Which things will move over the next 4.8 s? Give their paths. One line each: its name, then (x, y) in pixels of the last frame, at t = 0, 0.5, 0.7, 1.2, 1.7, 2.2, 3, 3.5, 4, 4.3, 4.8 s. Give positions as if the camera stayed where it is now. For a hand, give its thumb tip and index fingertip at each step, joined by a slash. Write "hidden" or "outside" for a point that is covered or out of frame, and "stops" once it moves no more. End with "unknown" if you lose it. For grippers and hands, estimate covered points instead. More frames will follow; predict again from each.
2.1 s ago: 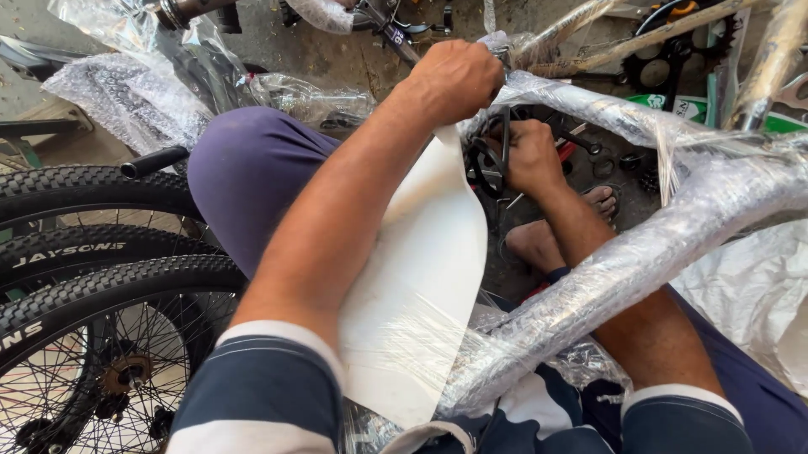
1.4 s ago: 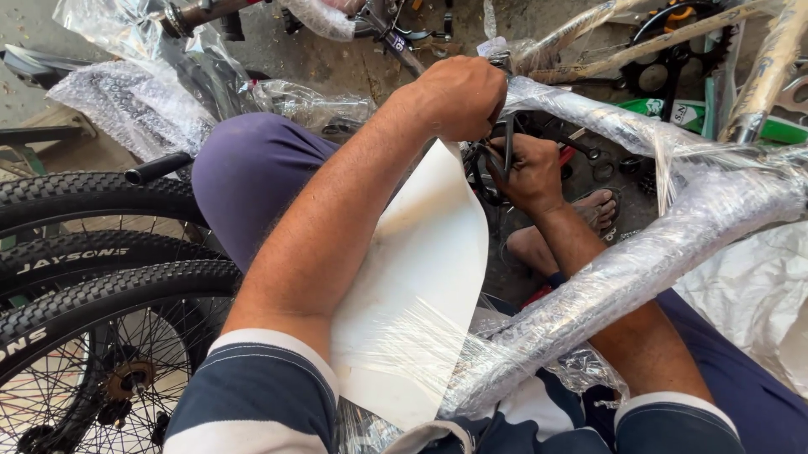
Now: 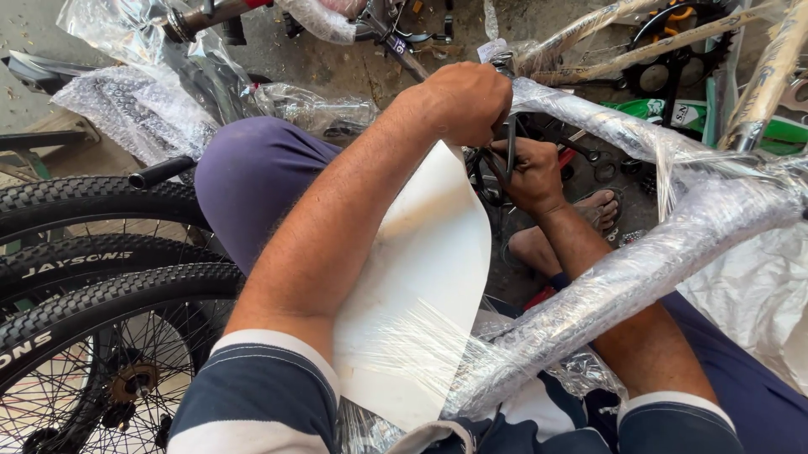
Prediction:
left hand: (484, 132)/(486, 124) (477, 133)/(477, 127) (473, 127)/(473, 123) (494, 111)/(497, 106) (496, 111)/(496, 110) (499, 118)/(495, 110) (484, 121)/(481, 115) (502, 109)/(502, 101) (500, 108)/(498, 102) (497, 123)/(495, 111) (482, 149)/(489, 133)

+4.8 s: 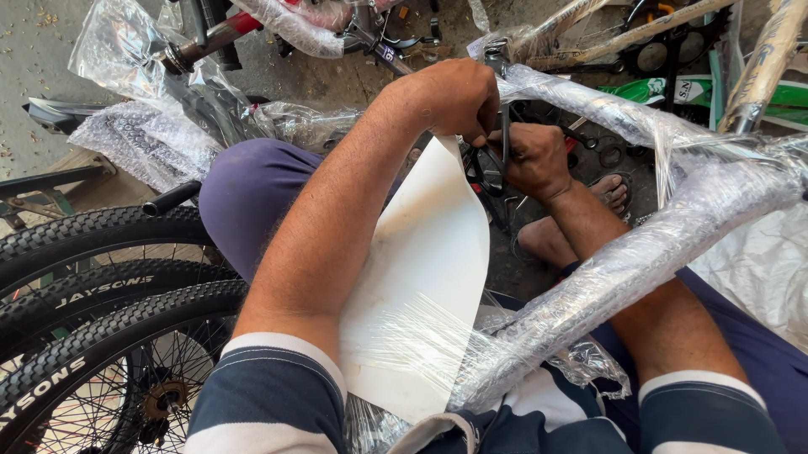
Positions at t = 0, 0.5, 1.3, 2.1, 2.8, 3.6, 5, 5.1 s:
left hand: (479, 144)/(485, 128) (491, 96)/(488, 93) (484, 114)/(489, 107) (488, 91)/(479, 89) (490, 115)/(491, 102) (482, 100)/(477, 98) (479, 133)/(485, 124) (480, 136)/(486, 126)

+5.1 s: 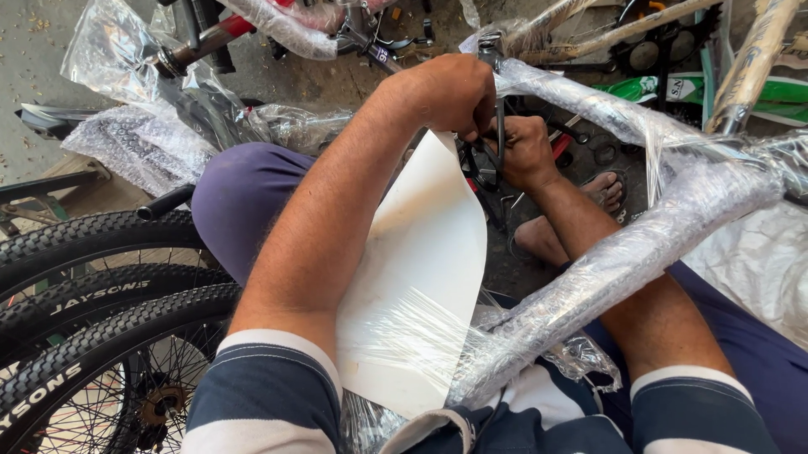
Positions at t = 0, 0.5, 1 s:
left hand: (474, 137)/(480, 126) (476, 101)/(477, 98) (488, 99)/(487, 89)

